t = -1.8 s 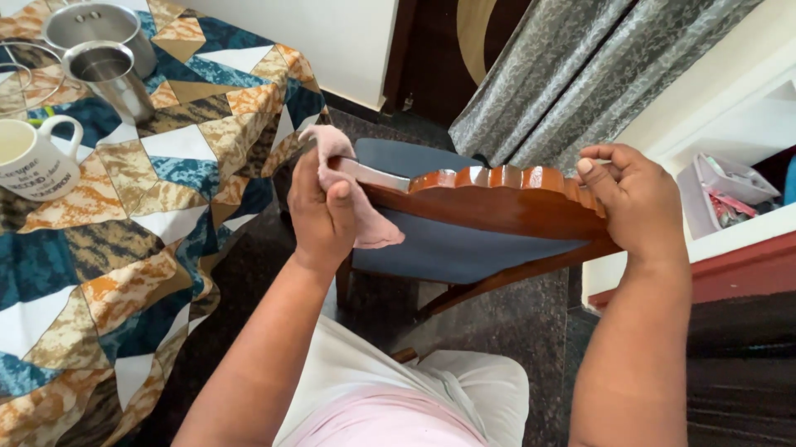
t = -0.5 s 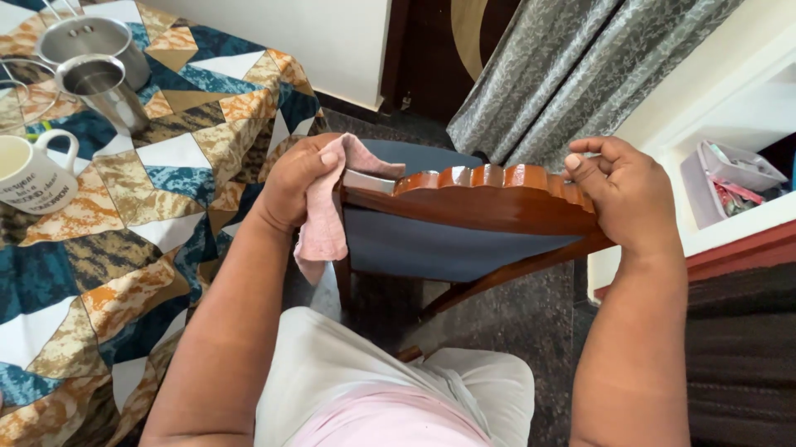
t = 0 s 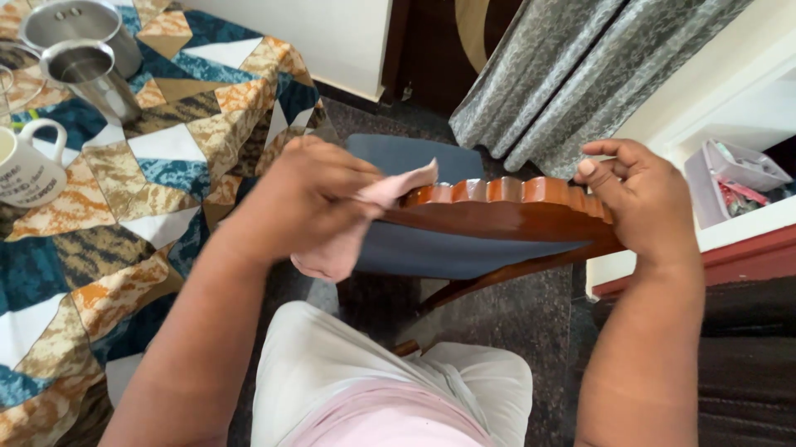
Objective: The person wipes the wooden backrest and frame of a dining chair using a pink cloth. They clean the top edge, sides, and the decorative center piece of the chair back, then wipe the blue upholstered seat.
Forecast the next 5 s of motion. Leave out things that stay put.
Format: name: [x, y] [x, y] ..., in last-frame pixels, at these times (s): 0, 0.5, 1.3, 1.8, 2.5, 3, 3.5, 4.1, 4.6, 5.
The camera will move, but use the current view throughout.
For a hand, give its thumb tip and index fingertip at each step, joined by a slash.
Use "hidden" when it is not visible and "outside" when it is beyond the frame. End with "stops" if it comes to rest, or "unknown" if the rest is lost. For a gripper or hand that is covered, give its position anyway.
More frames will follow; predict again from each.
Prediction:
pink cloth: [361, 214] [312, 193] [444, 188] [463, 163] [580, 195] [584, 211] [574, 211] [557, 196] [580, 198] [606, 212]
wooden chair with blue upholstery: [458, 233] [473, 233] [420, 234] [418, 222] [468, 215] [460, 222] [451, 224] [447, 229] [433, 227] [430, 227]
left hand: [375, 212]/[373, 181] [445, 276]/[412, 167] [633, 261]/[600, 171] [652, 256]/[666, 202] [484, 285]/[482, 267] [450, 189]/[412, 165] [448, 181]/[397, 182] [464, 211]/[400, 185] [448, 172]/[409, 112] [461, 130]/[426, 121]
right hand: [581, 163]/[586, 152] [586, 154]/[591, 147] [611, 146]/[597, 139] [552, 155]/[527, 126] [558, 227]/[585, 179] [599, 224]/[621, 187] [566, 213]/[600, 181] [533, 198]/[579, 156] [555, 212]/[610, 181] [496, 243]/[571, 213]

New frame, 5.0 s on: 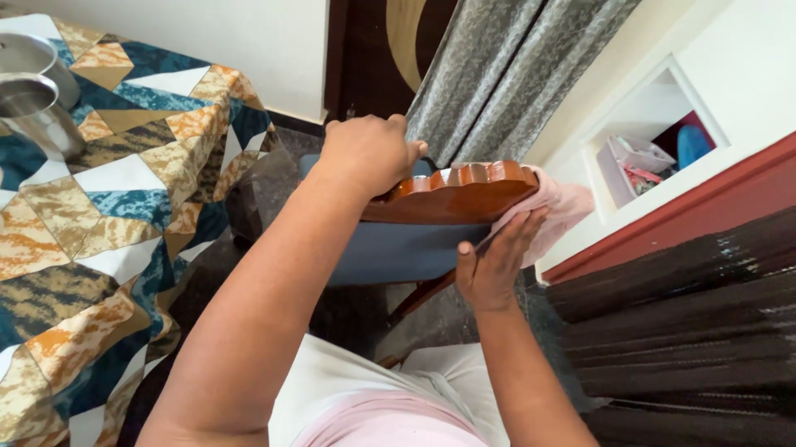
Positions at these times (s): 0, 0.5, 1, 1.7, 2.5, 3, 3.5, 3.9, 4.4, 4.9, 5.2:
pink cloth: [552, 205] [467, 214] [576, 242] [558, 216] [497, 256] [546, 231] [450, 280] [566, 221] [552, 171] [459, 214] [362, 211]
wooden chair with blue upholstery: [404, 236] [360, 240] [433, 227] [439, 231] [440, 228] [436, 228] [437, 226] [430, 230] [419, 234] [479, 272] [479, 272]
left hand: [423, 147]/[390, 141] [414, 149]/[389, 143] [418, 154]/[392, 148] [416, 158]/[390, 151] [414, 161]/[388, 151] [411, 166]/[383, 148] [411, 166]/[385, 151] [412, 164]/[384, 152] [409, 142]/[383, 138] [424, 130]/[423, 100] [510, 203]/[500, 170]
right hand: [465, 243]/[524, 209] [351, 249]/[370, 206] [497, 246]/[538, 222] [500, 254]/[537, 224] [549, 235]/[528, 217] [597, 229]/[558, 196] [502, 254]/[487, 246] [593, 216]/[570, 196] [537, 174]/[503, 177] [326, 224]/[338, 193] [309, 331]/[307, 288]

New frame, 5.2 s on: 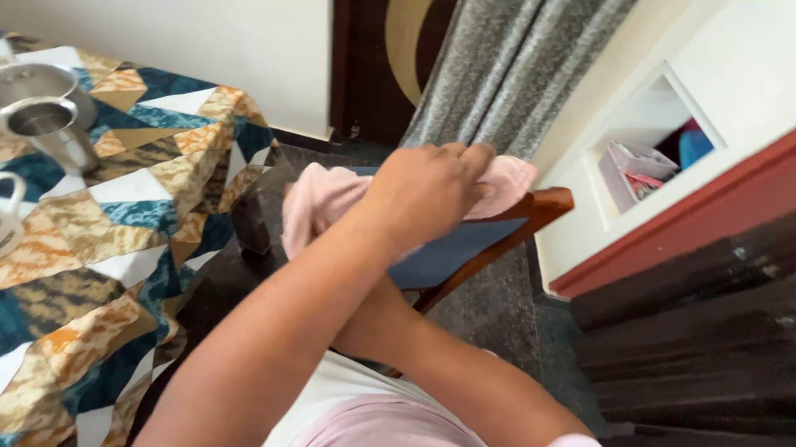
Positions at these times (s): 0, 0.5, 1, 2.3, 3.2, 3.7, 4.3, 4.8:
pink cloth: [342, 199] [349, 227] [325, 249] [320, 270] [305, 271] [344, 287] [319, 262] [347, 242]
wooden chair with blue upholstery: [448, 248] [410, 226] [403, 217] [388, 217] [402, 216] [408, 214] [407, 216] [419, 218]
left hand: [486, 191]/[477, 159] [370, 197]/[339, 164] [305, 231]/[303, 202] [321, 275]/[308, 257] [310, 271]/[307, 256] [333, 271]/[342, 271] [316, 259]/[329, 260] [346, 248]/[350, 233]
right hand: [291, 314]/[290, 274] [547, 170]/[550, 168] [569, 174]/[545, 173] [571, 166]/[548, 171] [555, 166]/[531, 177] stops

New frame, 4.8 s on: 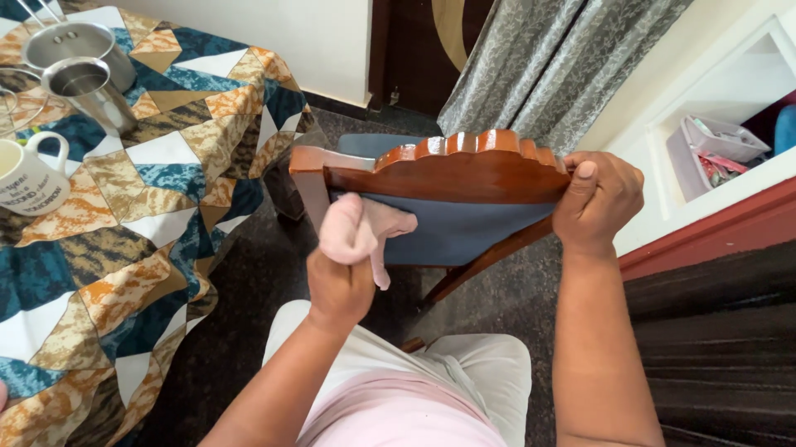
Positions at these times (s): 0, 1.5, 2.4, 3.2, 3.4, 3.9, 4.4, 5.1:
pink cloth: [361, 230] [387, 266] [311, 258] [309, 204] [348, 227] [457, 303] [479, 237] [541, 218]
wooden chair with blue upholstery: [435, 209] [423, 184] [411, 199] [424, 207] [424, 200] [462, 221] [449, 210] [464, 206]
left hand: [359, 237]/[364, 220] [432, 267]/[443, 260] [343, 267]/[359, 253] [314, 205]/[332, 209] [348, 226]/[360, 215] [460, 317]/[471, 302] [487, 253]/[507, 234] [572, 267]/[582, 248]
right hand: [589, 153]/[563, 166] [575, 159]/[552, 172] [584, 159]/[560, 170] [538, 181]/[551, 134] [594, 146]/[589, 110] [734, 92]/[712, 88] [625, 131]/[647, 109] [653, 140]/[663, 111]

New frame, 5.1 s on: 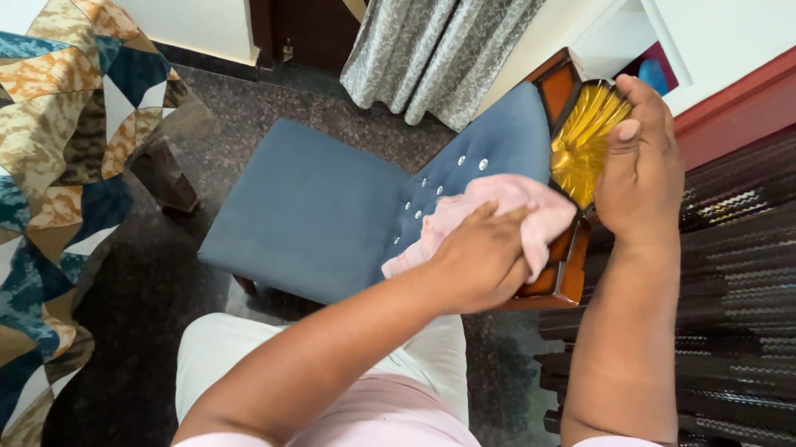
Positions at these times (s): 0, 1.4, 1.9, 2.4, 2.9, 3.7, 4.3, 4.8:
pink cloth: [491, 209] [545, 168] [540, 161] [449, 220] [301, 299] [223, 282] [252, 320] [251, 324]
wooden chair with blue upholstery: [404, 205] [412, 197] [410, 204] [406, 198] [384, 215] [394, 204] [383, 205] [418, 216]
left hand: [528, 264]/[537, 239] [540, 181]/[558, 167] [535, 190]/[550, 177] [446, 255]/[463, 244] [248, 331]/[264, 325] [281, 265]/[256, 268] [277, 320]/[263, 332] [272, 319]/[272, 322]
right hand: [626, 122]/[624, 82] [633, 128]/[611, 94] [608, 121]/[619, 85] [608, 130]/[684, 85] [594, 118]/[618, 52] [617, 43]/[658, 53] [579, 16]/[598, 21] [435, 239]/[436, 221]

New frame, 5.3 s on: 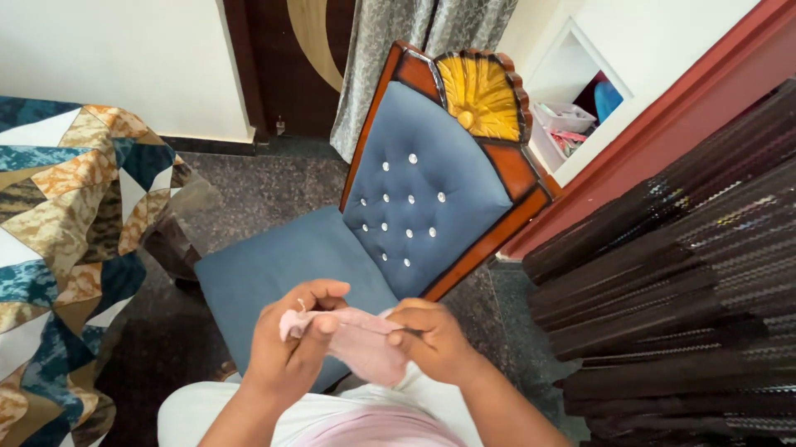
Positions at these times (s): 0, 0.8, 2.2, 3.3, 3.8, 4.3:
pink cloth: [354, 338] [424, 317] [504, 192] [488, 218] [447, 259] [419, 306]
left hand: [340, 321]/[345, 296] [364, 290]/[380, 276] [302, 337]/[288, 312] stops
right hand: [387, 341]/[385, 335] [478, 286]/[474, 276] [529, 177]/[546, 138] [500, 220]/[539, 208] [464, 247]/[486, 237] [421, 303]/[436, 296]

